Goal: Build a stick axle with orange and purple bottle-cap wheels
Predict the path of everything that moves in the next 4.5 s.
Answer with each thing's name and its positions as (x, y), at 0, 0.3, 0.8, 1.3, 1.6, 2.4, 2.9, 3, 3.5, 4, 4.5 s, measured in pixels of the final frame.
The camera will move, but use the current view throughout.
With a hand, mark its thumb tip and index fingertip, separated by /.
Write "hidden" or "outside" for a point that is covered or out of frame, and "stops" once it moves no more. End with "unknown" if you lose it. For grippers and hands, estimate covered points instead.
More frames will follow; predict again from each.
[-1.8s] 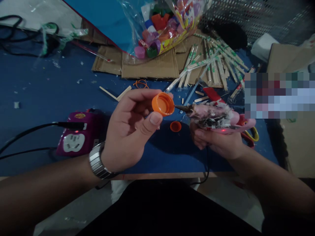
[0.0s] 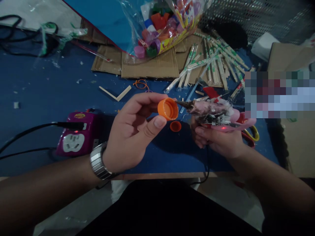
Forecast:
orange bottle cap: (168, 109) (168, 110) (170, 111) (172, 113) (172, 113) (174, 115) (174, 114) (173, 113) (171, 110) (167, 104) (157, 96)
pink hot glue gun: (218, 114) (218, 114) (218, 114) (218, 115) (218, 115) (219, 116) (219, 115) (219, 115) (219, 114) (220, 112) (195, 117)
left hand: (166, 123)/(167, 99) (166, 124)/(167, 100) (168, 125)/(170, 102) (169, 124)/(172, 103) (172, 125)/(173, 104) (175, 127)/(175, 106) (173, 124)/(174, 104) (172, 124)/(173, 104) (168, 123)/(170, 100) (167, 118)/(164, 96) (162, 108)/(155, 88)
right hand: (193, 129)/(200, 141) (194, 128)/(200, 140) (194, 128)/(196, 137) (194, 128)/(201, 141) (193, 130)/(197, 135) (193, 132)/(185, 119) (193, 131)/(191, 121) (193, 130)/(191, 121) (193, 128)/(198, 137) (196, 127)/(199, 127) (177, 135)/(184, 126)

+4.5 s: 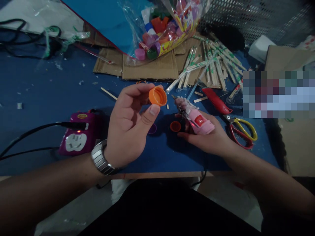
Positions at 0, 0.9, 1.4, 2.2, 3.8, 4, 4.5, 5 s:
orange bottle cap: (157, 96) (170, 112) (173, 115) (180, 126) (182, 129) stops
orange bottle cap: (175, 126) (182, 122) (190, 118) (190, 126) (189, 130) stops
pink hot glue gun: (194, 117) (205, 111) (221, 108) (225, 116) (227, 118) (227, 118) hidden hidden
left hand: (163, 108)/(155, 89) (169, 125)/(166, 104) (173, 127)/(171, 108) (183, 138)/(180, 120) (183, 142)/(184, 126) (185, 141)/(183, 127) (185, 143)/(184, 128) (185, 144)/(183, 125)
right hand: (177, 135)/(183, 126) (176, 132)/(184, 121) (184, 127)/(199, 119) (184, 139)/(192, 124) (183, 144)/(197, 130) (183, 143)/(196, 129) unknown

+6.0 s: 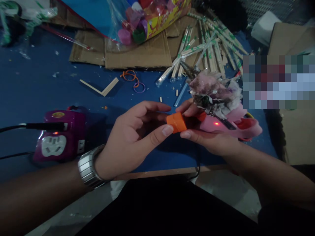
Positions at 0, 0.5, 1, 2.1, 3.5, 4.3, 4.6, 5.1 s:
pink hot glue gun: (220, 106) (221, 106) (218, 106) (219, 104) (229, 109) (227, 108) (233, 107) (233, 111)
left hand: (178, 136)/(172, 111) (174, 137)/(171, 117) (176, 135)/(169, 122) (180, 136)/(168, 123) (173, 132)/(172, 113) (173, 136)/(175, 119) (171, 132)/(173, 112) (179, 145)/(180, 119)
right hand: (177, 136)/(181, 119) (176, 135)/(186, 118) (178, 137)/(185, 117) (179, 132)/(187, 119) (175, 134)/(187, 121) (177, 135)/(191, 123) (180, 129)/(194, 123) (178, 131)/(193, 128)

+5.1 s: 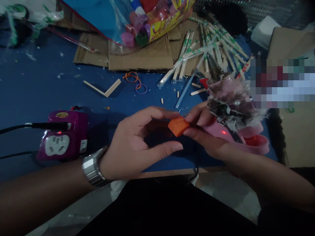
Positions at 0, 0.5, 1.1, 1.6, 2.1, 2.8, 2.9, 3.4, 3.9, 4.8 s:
orange bottle cap: (176, 127) (175, 131) (176, 128) (175, 127) (175, 128) (172, 136) (173, 139) (173, 139) (176, 137) (174, 125)
orange bottle cap: (182, 125) (178, 128) (179, 125) (179, 123) (177, 123) (172, 130) (173, 133) (174, 133) (177, 130) (175, 119)
pink hot glue gun: (234, 113) (231, 120) (233, 121) (238, 117) (232, 115) (225, 112) (223, 113) (216, 112) (215, 111) (219, 106)
left hand: (181, 146)/(182, 120) (179, 135)/(175, 120) (183, 145)/(176, 121) (182, 140)/(177, 118) (182, 142)/(176, 120) (181, 149)/(186, 127) (180, 149)/(186, 128) (179, 144)/(182, 130) (181, 144)/(181, 127) (174, 132)/(173, 115)
right hand: (180, 132)/(194, 129) (177, 142)/(187, 135) (179, 141)/(192, 134) (179, 136)/(194, 133) unknown

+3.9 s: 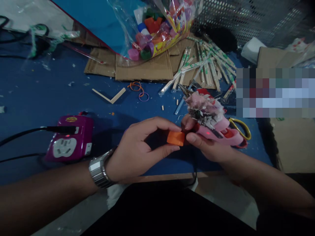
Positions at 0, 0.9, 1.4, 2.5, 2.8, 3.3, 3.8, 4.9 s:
orange bottle cap: (175, 141) (175, 132) (165, 115) hidden hidden (150, 112) (128, 103) (124, 100)
orange bottle cap: (176, 135) (175, 126) (165, 110) hidden hidden (150, 108) (128, 98) (124, 97)
pink hot glue gun: (210, 118) (213, 114) (215, 110) (210, 109) (209, 108) (208, 109) (208, 108) (210, 115)
purple bottle cap: hidden hidden hidden hidden hidden (142, 129) (142, 129) (147, 116)
left hand: (180, 148)/(180, 132) (174, 136)/(173, 121) (164, 116)/(166, 115) (182, 132)/(160, 131) (178, 127)/(170, 130) (146, 114)/(149, 111) (137, 107)/(134, 100) (163, 119)/(161, 117)
right hand: (181, 139)/(184, 132) (180, 134)/(189, 127) (183, 122)/(190, 114) (178, 122)/(188, 115) (180, 122)/(188, 115) (182, 122)/(187, 117) (184, 119)/(186, 117) (195, 131)/(187, 135)

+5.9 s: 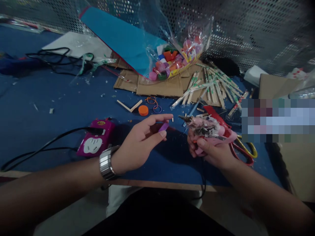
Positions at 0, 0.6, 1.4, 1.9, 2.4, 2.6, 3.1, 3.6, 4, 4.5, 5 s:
pink hot glue gun: (210, 130) (208, 128) (208, 134) (209, 138) (209, 138) stops
purple bottle cap: (163, 128) (168, 126) (170, 128) stops
left hand: (168, 130)/(173, 117) (174, 134)/(167, 119) (175, 140)/(167, 124) (175, 147)/(170, 125) (175, 147)/(170, 126) (175, 145)/(169, 126) (174, 147)/(170, 126) (177, 145)/(168, 127) stops

